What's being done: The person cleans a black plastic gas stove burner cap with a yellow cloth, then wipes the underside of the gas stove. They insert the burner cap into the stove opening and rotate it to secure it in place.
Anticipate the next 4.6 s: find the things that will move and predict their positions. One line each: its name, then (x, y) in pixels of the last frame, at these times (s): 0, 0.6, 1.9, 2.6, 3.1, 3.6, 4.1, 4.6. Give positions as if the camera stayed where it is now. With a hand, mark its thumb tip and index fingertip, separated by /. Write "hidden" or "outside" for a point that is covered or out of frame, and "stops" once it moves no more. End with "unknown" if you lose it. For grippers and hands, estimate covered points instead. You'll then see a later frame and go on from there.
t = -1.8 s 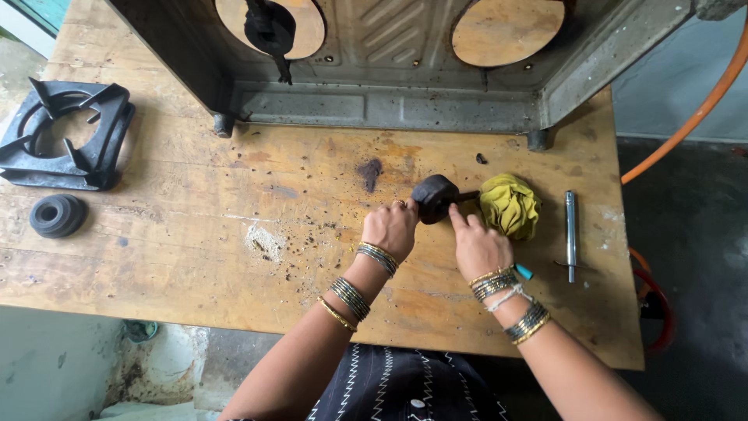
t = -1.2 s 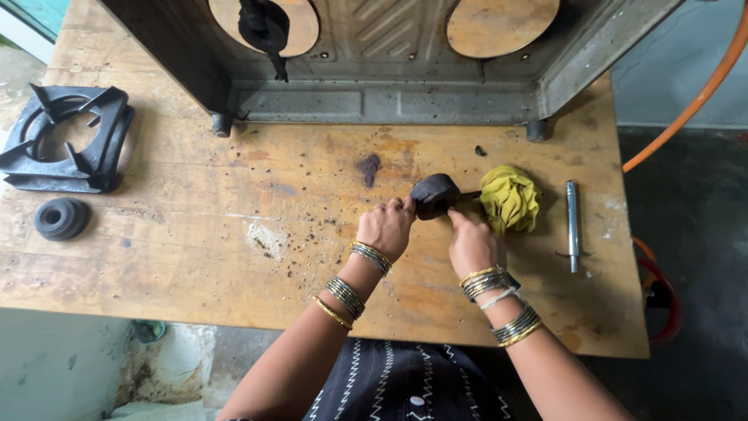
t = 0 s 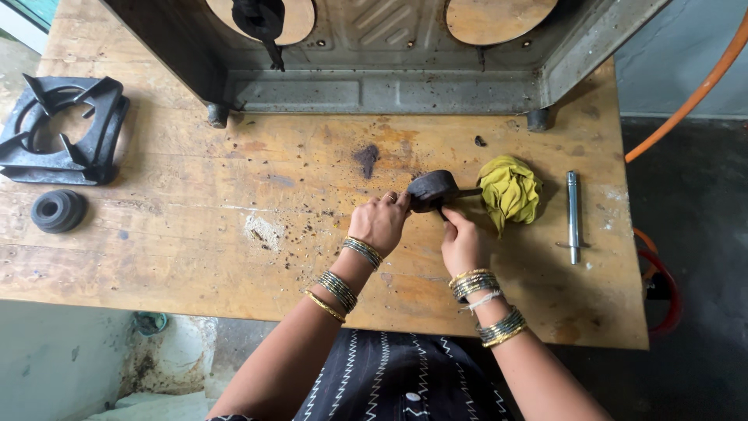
black gas burner with tube: (430, 191) (427, 188) (423, 186) (417, 185) (414, 184) (417, 194) (413, 192) (409, 189)
knife with teal handle: (444, 216) (442, 212) (435, 218) (442, 203) (457, 239) (466, 211) (504, 226) (495, 232)
left hand: (406, 211)/(401, 196) (407, 209)/(399, 196) (401, 206)/(394, 194) (398, 205)/(388, 199) (395, 201)/(385, 201) (391, 206)/(399, 230) (407, 212)/(389, 211) (398, 207)/(384, 206)
right hand: (446, 219)/(443, 204) (448, 225)/(443, 210) (443, 221)/(441, 205) (453, 222)/(446, 205) (452, 222)/(451, 200) (466, 218)/(463, 202) (456, 200)/(435, 189) (444, 202)/(432, 187)

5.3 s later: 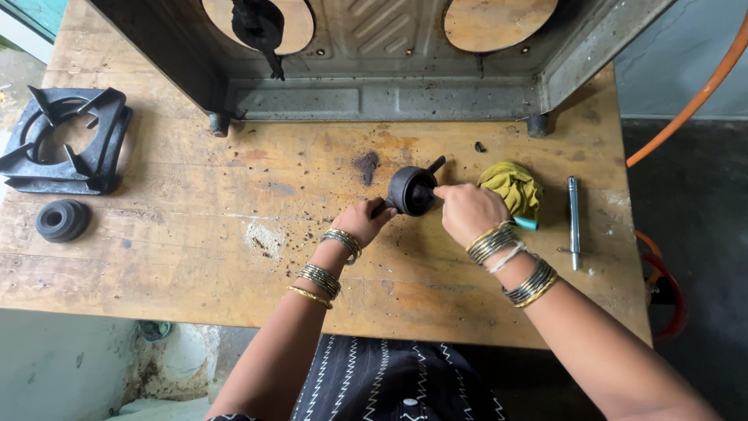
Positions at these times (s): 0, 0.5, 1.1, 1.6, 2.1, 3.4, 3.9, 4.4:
knife with teal handle: (512, 220) (509, 226) (442, 207) (443, 206) (433, 206) (481, 224) (432, 206) (438, 207)
right hand: (456, 202)/(440, 198) (449, 202)/(437, 202) (451, 203)/(440, 200) (454, 206)/(444, 200) (438, 203)/(427, 197) (429, 202)/(427, 206) (439, 208)/(434, 200) (445, 207)/(437, 200)

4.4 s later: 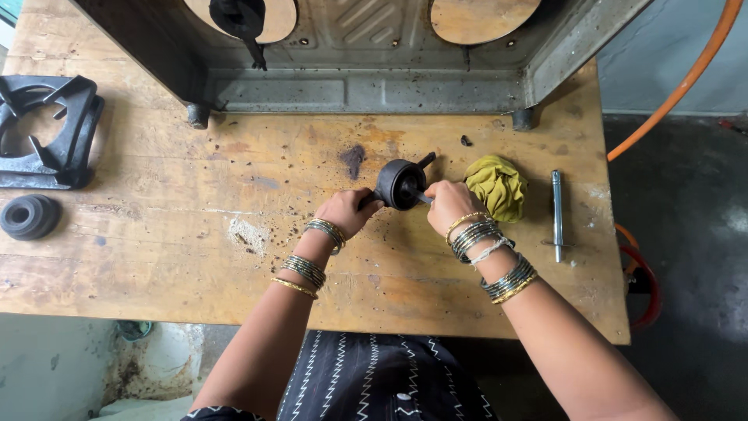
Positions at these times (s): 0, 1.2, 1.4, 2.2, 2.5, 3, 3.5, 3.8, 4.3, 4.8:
knife with teal handle: (427, 200) (482, 231) (462, 237) (477, 241) (467, 254) (490, 248) (464, 249) (479, 262) (469, 241) (478, 204)
left hand: (382, 204)/(372, 202) (371, 209)/(365, 194) (371, 210)/(364, 196) (370, 211)/(363, 197) (370, 211)/(363, 197) (369, 209)/(361, 196) (368, 211)/(361, 198) (370, 211)/(362, 199) (366, 210)/(360, 195) (367, 204)/(362, 192)
right hand: (434, 200)/(426, 193) (429, 206)/(419, 203) (420, 215)/(419, 202) (422, 211)/(407, 205) (416, 218)/(403, 202) (431, 209)/(408, 198) (413, 213)/(399, 204) (427, 217)/(402, 201) (412, 205)/(403, 201) (428, 188)/(422, 188)

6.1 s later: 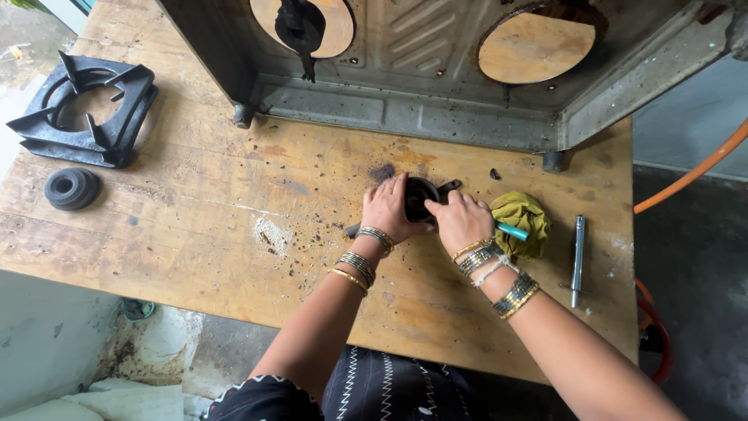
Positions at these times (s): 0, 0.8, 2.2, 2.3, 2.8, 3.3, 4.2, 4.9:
black gas burner with tube: (417, 200) (420, 201) (415, 200) (416, 197) (419, 202) (439, 207) (449, 213) (446, 214)
knife with teal handle: (496, 226) (498, 227) (500, 204) (490, 209) (500, 233) (520, 248) (527, 278) (470, 232)
left hand: (430, 231)/(401, 170) (423, 224)/(409, 174) (418, 218)/(408, 173) (417, 213)/(411, 171) (422, 224)/(409, 174) (430, 221)/(439, 180) (439, 236)/(459, 190) (435, 239)/(453, 192)
right hand: (445, 212)/(428, 204) (434, 210)/(427, 201) (426, 207)/(425, 203) (422, 212)/(422, 212) (441, 220)/(431, 200) (467, 218)/(459, 209) (456, 234)/(450, 227) (450, 234)/(444, 227)

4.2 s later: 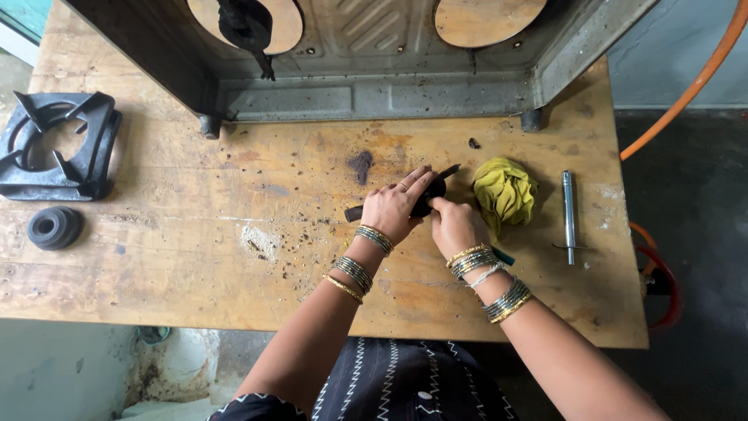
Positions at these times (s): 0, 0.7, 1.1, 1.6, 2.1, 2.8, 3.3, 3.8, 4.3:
black gas burner with tube: (425, 194) (422, 195) (417, 194) (403, 187) (398, 183) (425, 179) (422, 178) (419, 221) (411, 185)
knife with teal handle: (493, 251) (445, 214) (461, 257) (444, 230) (452, 255) stops
yellow cloth: (505, 193) (505, 193) (505, 193) (505, 193) (497, 183) (465, 171) (505, 140) (428, 167) (438, 222)
left hand: (419, 219)/(432, 169) (416, 222)/(426, 172) (413, 220)/(417, 171) (410, 215)/(394, 159) (388, 171)/(379, 169) (439, 203)/(405, 148) (447, 196)/(402, 166) (402, 157)/(432, 162) (390, 148)/(428, 167)
right hand: (437, 214)/(430, 207) (431, 214)/(425, 208) (424, 217)/(418, 209) (454, 239)/(450, 231) (493, 188)/(502, 166) (461, 157)/(478, 143) (511, 118)/(528, 96) (418, 203)/(412, 175) (459, 231)/(433, 228)

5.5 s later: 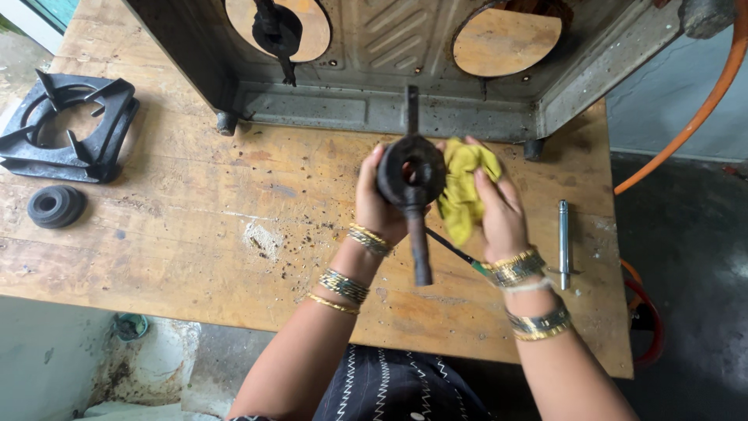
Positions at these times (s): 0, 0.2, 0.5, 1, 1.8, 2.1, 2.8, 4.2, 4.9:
black gas burner with tube: (413, 178) (404, 177) (371, 174) (387, 180) (375, 162) (407, 150) (399, 134) (436, 128) (441, 190)
yellow cloth: (465, 187) (438, 197) (425, 241) (416, 213) (455, 219) (457, 231) (475, 175) (459, 159) (501, 163)
left hand: (373, 146)/(423, 143) (372, 148)/(399, 147) (330, 149)/(367, 144) (385, 151)/(364, 162) (389, 156)/(349, 145) (348, 116)/(379, 119) (365, 89)/(395, 102) (412, 96)/(432, 98) (423, 157)/(429, 163)
right hand: (472, 173)/(463, 149) (430, 191)/(424, 171) (432, 235)/(414, 226) (412, 222)/(423, 189) (455, 199)/(448, 195) (453, 209)/(444, 212) (490, 159)/(499, 149) (459, 188)/(451, 160) (511, 150)/(510, 132)

